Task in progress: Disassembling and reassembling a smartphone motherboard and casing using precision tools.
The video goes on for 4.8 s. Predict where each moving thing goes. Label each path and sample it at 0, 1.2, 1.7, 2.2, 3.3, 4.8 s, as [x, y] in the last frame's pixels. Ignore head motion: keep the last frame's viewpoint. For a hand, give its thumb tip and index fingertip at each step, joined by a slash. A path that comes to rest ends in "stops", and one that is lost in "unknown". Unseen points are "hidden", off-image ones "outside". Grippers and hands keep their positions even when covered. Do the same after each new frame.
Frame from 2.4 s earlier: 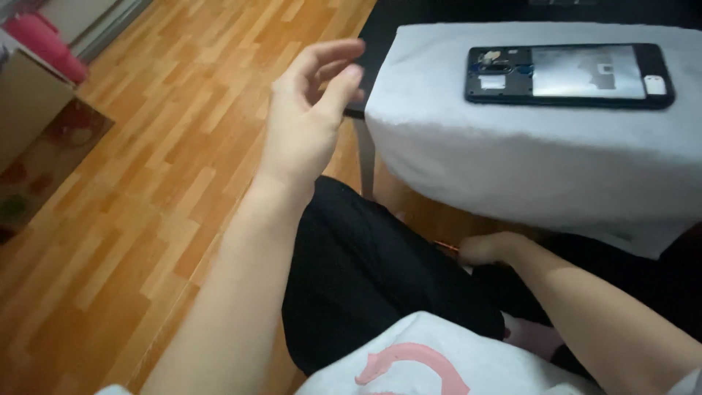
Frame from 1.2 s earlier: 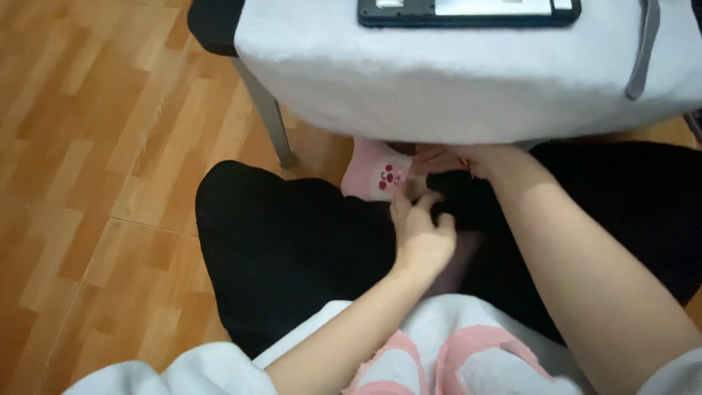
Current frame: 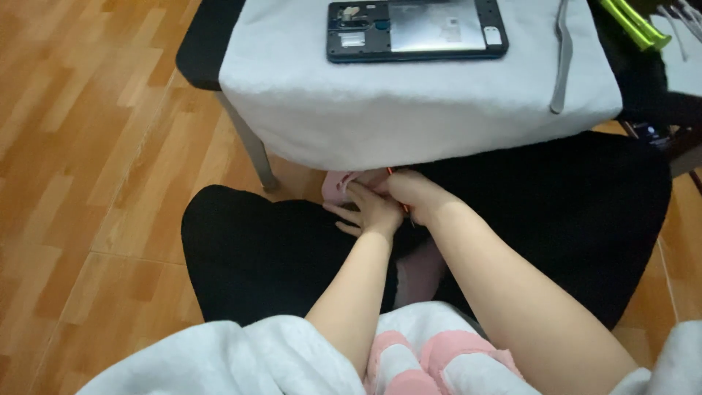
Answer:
red precision screwdriver: [399, 193] [419, 196] [413, 166] [417, 186] [396, 54] outside
left hand: [382, 197]/[349, 183] [412, 201]/[390, 191] [390, 196]/[370, 190] [424, 205]/[421, 195] outside outside
right hand: [369, 190]/[378, 183] [403, 208]/[393, 208] [397, 179]/[390, 180] [419, 199]/[416, 207] [345, 25]/[356, 51] outside

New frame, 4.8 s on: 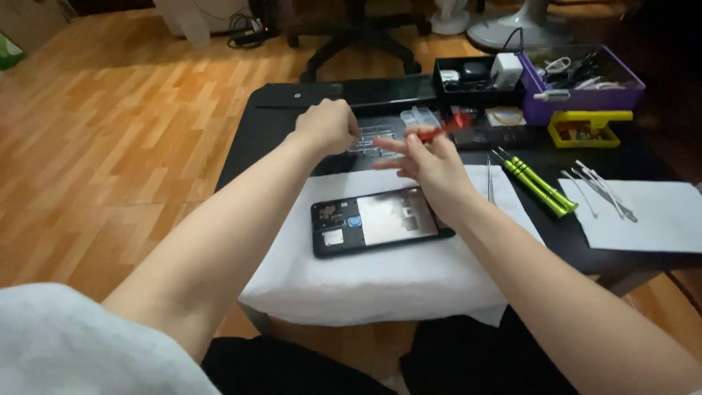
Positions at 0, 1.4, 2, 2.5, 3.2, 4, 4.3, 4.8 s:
red precision screwdriver: [435, 132] [443, 142] [443, 123] [351, 177] [346, 178] [346, 171] [323, 186] [316, 190]
left hand: [353, 139]/[359, 134] [346, 122]/[350, 124] [351, 159]/[358, 119] [338, 225]/[311, 173] [330, 235]/[311, 173] [323, 238]/[319, 174] [325, 248]/[310, 186] [306, 244]/[280, 183]
right hand: [410, 134]/[408, 134] [431, 114]/[414, 112] [412, 121]/[403, 146] [329, 191]/[337, 193] [322, 195]/[328, 202] [320, 201]/[324, 208] [310, 216]/[319, 232] [302, 223]/[308, 225]

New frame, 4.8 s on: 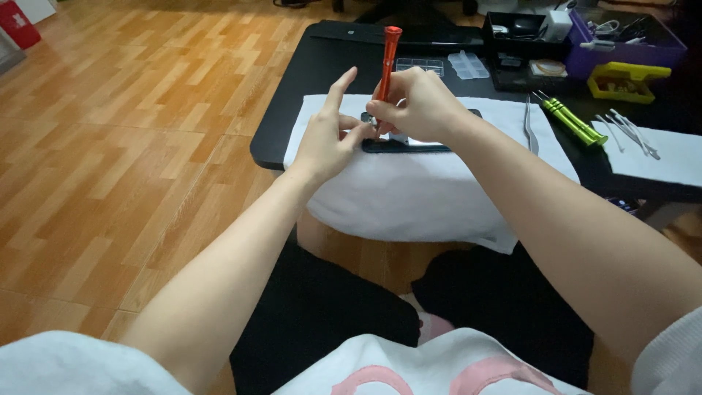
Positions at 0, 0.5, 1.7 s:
left hand: [367, 128]/[354, 69] [354, 104]/[347, 73] [384, 129]/[379, 118]
right hand: [368, 106]/[372, 111] [368, 112]/[372, 117] [376, 102]/[371, 32]

